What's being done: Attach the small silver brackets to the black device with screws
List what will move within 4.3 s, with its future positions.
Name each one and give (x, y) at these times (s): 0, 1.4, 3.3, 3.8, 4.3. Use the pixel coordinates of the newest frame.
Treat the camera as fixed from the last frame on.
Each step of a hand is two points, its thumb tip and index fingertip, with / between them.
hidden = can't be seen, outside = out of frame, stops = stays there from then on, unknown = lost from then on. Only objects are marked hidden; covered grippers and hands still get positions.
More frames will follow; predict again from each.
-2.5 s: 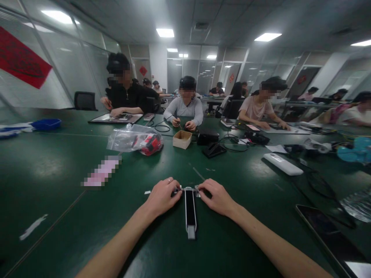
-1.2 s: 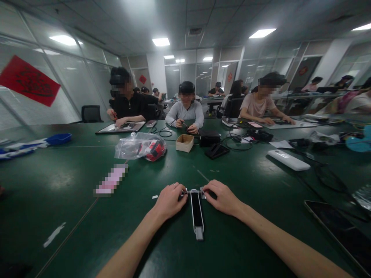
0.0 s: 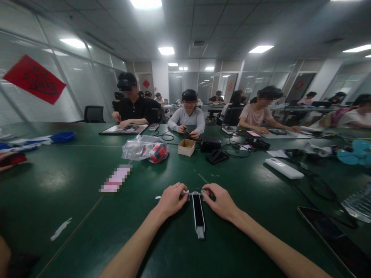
silver bracket plate: (187, 194) (252, 167) hidden (252, 168) (253, 166)
left hand: (185, 194)/(187, 193) (182, 189)/(183, 187) (183, 192)/(184, 189) stops
right hand: (203, 194)/(202, 192) (258, 168)/(255, 163) unknown

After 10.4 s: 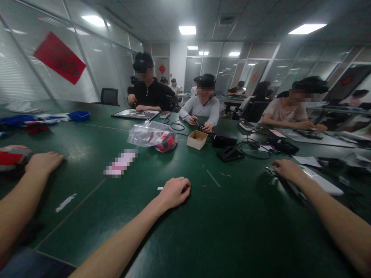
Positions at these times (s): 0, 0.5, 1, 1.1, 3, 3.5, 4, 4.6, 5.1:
black and silver oblong device: (294, 188) (291, 187) (295, 182) (295, 181) (296, 183) (301, 190) (301, 189) (302, 187) (277, 200)
silver bracket plate: (271, 171) (272, 174) (280, 178) (279, 179) (287, 185) stops
right hand: (275, 167)/(272, 166) (281, 169)/(282, 170) (283, 175)/(292, 184) (285, 177)/(293, 186) (289, 181)/(295, 179) (302, 180)/(301, 190) unknown

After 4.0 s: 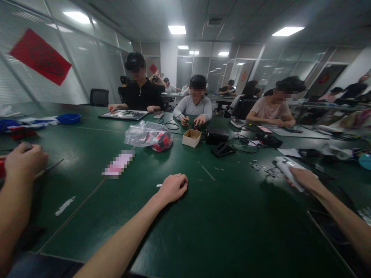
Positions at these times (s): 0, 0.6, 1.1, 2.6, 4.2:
black and silver oblong device: (284, 177) (285, 176) (264, 188) (200, 204) (200, 202)
left hand: (186, 184)/(187, 184) (185, 184)/(186, 185) (186, 184)/(187, 184) (193, 186)/(191, 186) (194, 183)/(194, 185)

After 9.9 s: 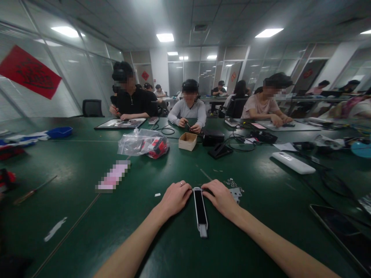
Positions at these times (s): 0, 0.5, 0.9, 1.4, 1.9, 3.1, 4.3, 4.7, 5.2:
right hand: (203, 192)/(201, 190) (203, 192)/(199, 188) (205, 191)/(200, 188) (215, 185)/(210, 180) (238, 184)/(234, 185) (237, 182)/(237, 183) (207, 187)/(202, 189) (208, 190)/(202, 190) (207, 191)/(202, 190)

